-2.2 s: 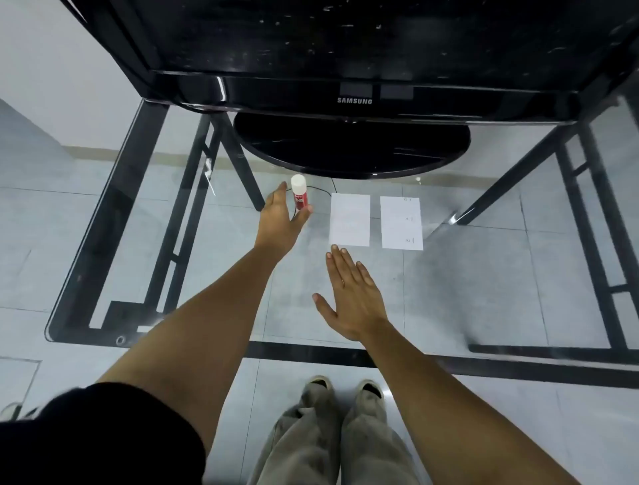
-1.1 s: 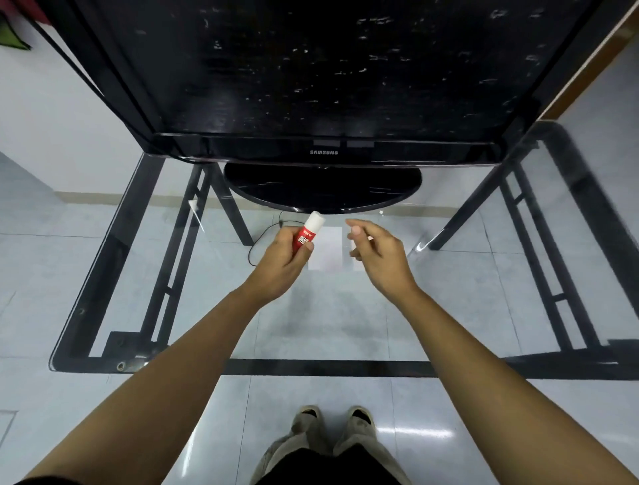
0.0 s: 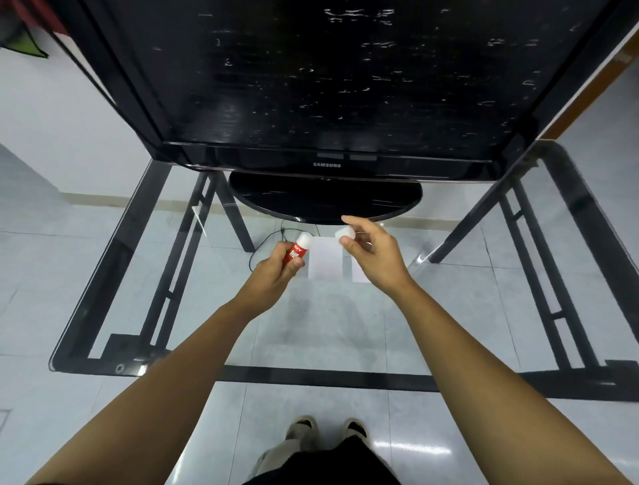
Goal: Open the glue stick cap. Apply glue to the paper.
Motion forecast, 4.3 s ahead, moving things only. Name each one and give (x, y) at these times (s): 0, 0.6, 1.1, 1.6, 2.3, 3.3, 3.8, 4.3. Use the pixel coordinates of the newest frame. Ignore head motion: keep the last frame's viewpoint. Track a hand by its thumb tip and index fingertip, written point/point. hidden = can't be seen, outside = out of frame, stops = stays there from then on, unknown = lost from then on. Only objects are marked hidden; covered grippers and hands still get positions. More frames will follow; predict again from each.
red glue stick: (297, 252) (242, 261) (240, 258) (250, 257) (345, 251) (345, 256) (350, 260) (353, 260)
white glue stick cap: (344, 235) (285, 267) (287, 273) stops
left hand: (301, 258)/(300, 255) (253, 267)/(244, 261) (252, 264)/(241, 260) (255, 269)/(253, 257) (332, 258)/(333, 248) (334, 278)/(330, 270) (338, 279)/(338, 273) (336, 276)/(341, 271)
right hand: (342, 239)/(342, 219) (286, 274)/(282, 261) (288, 280)/(285, 265) (294, 256)/(296, 247) (354, 243)/(348, 241) (355, 245)/(352, 244) (361, 251)/(356, 249) (363, 250)/(356, 248)

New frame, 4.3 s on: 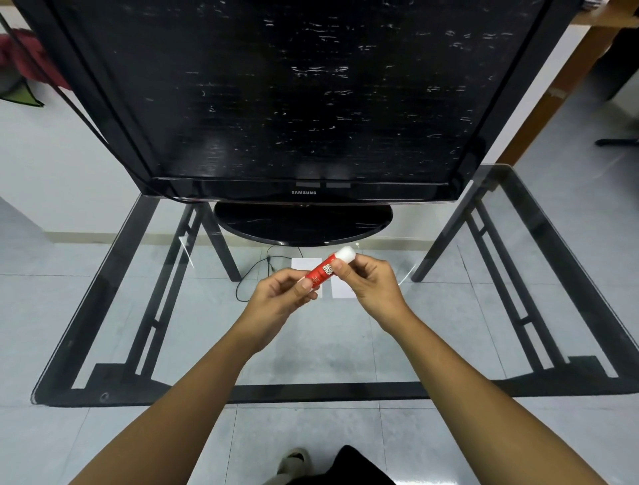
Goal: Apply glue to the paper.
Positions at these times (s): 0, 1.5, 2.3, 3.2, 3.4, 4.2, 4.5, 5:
red glue stick: (324, 271) (328, 276) (306, 266) (288, 264) (289, 276) (294, 280) (295, 259) (292, 279)
left hand: (309, 286)/(315, 282) (316, 291)/(318, 284) (291, 274)/(300, 271) (291, 268)/(291, 262) (292, 282)/(291, 274) (297, 286)/(294, 276) (299, 267)/(294, 258) (297, 284)/(293, 276)
right hand: (332, 262)/(326, 261) (334, 268)/(332, 269) (318, 271)/(318, 255) (309, 315)/(314, 297) stops

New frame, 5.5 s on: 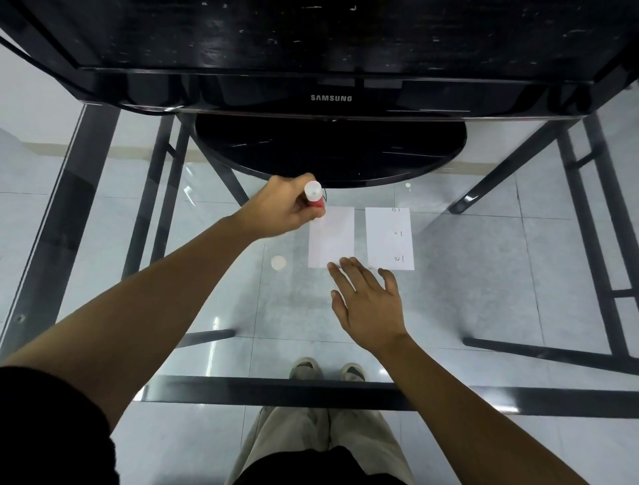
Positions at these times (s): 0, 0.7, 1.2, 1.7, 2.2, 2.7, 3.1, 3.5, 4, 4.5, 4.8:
red glue stick: (316, 199) (319, 221) (316, 250) (325, 214) (324, 240) (330, 240) (331, 215) (334, 200) (341, 216) (346, 223) (340, 182)
left hand: (323, 212)/(316, 197) (325, 231)/(318, 217) (323, 260)/(319, 247) (331, 224)/(324, 211) (330, 251)/(325, 239) (335, 247)/(329, 234) (337, 234)/(331, 220) (341, 219)/(334, 203) (347, 230)/(340, 217) (351, 238)/(347, 224) (348, 194)/(340, 177)

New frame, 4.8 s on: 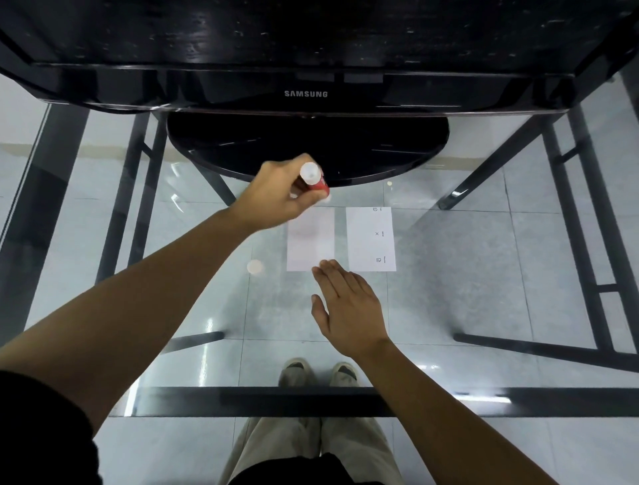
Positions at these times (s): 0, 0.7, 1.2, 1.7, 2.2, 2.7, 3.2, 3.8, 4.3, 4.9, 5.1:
red glue stick: (316, 181) (320, 209) (311, 217) (305, 201) (299, 220) (297, 251) (299, 237) (296, 195) (306, 241) (314, 246) (315, 236)
white paper slip: (310, 239) (310, 239) (310, 239) (310, 239) (310, 239) (314, 258) (315, 252) stops
left hand: (325, 193)/(317, 177) (326, 228)/(320, 214) (319, 230)/(312, 216) (311, 213)/(303, 197) (308, 230)/(302, 221) (305, 255)/(300, 244) (308, 245)/(302, 230) (303, 205)/(292, 186) (312, 248)/(308, 237) (321, 256)/(317, 242) (323, 251)/(319, 237)

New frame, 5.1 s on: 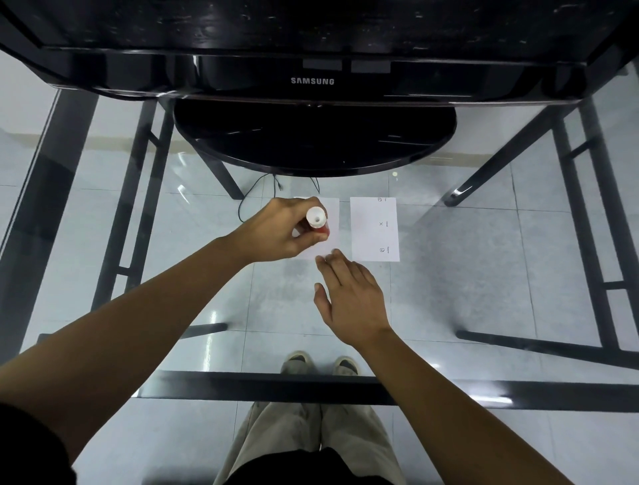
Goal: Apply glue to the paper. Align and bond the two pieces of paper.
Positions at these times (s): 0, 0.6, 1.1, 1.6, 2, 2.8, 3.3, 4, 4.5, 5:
red glue stick: (319, 224) (324, 215) (326, 231) (307, 186) (219, 194) (223, 238) stops
white paper slip: (329, 231) (329, 231) (329, 231) (329, 231) (329, 231) (329, 231) (329, 231) (329, 231) (298, 233) (327, 206)
left hand: (327, 239)/(323, 226) (327, 221)/(322, 208) (331, 242)/(328, 232) (313, 196)/(304, 184) (212, 195)/(221, 195) (233, 245)/(218, 229) (274, 285)/(275, 268) (297, 248)/(295, 230) (296, 220)/(287, 213) (318, 213)/(318, 207)
right hand: (320, 283)/(324, 259) (321, 282)/(324, 259) (321, 281)/(324, 259) (322, 281)/(325, 258) (320, 284)/(324, 259) (321, 282)/(324, 258) (329, 272)/(323, 255) (337, 280)/(326, 262) (336, 278)/(323, 260) (359, 230)/(347, 215)

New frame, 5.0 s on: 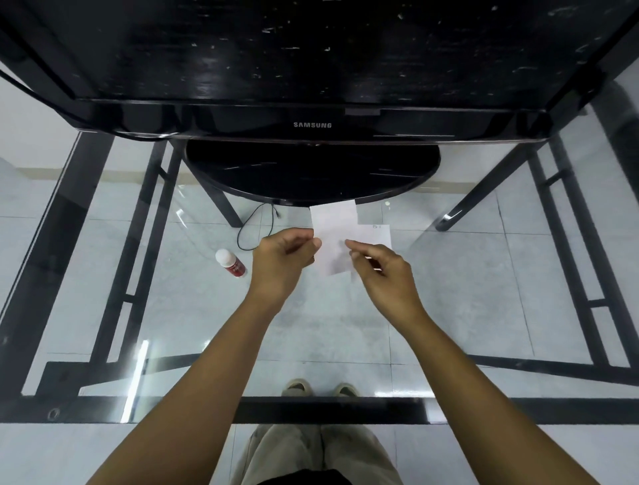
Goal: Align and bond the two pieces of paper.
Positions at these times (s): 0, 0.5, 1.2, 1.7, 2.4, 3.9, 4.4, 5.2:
white paper slip: (335, 236) (361, 244) (372, 245) (374, 257) (373, 248) stops
left hand: (319, 240)/(319, 234) (330, 259)/(359, 236) (345, 245)/(345, 249) (350, 266)/(347, 242) (346, 258)/(347, 228) (346, 257)/(349, 230) stops
right hand: (356, 255)/(345, 241) (365, 255)/(356, 236) (391, 251)/(399, 229) (393, 265)/(390, 243) (391, 254)/(389, 235) stops

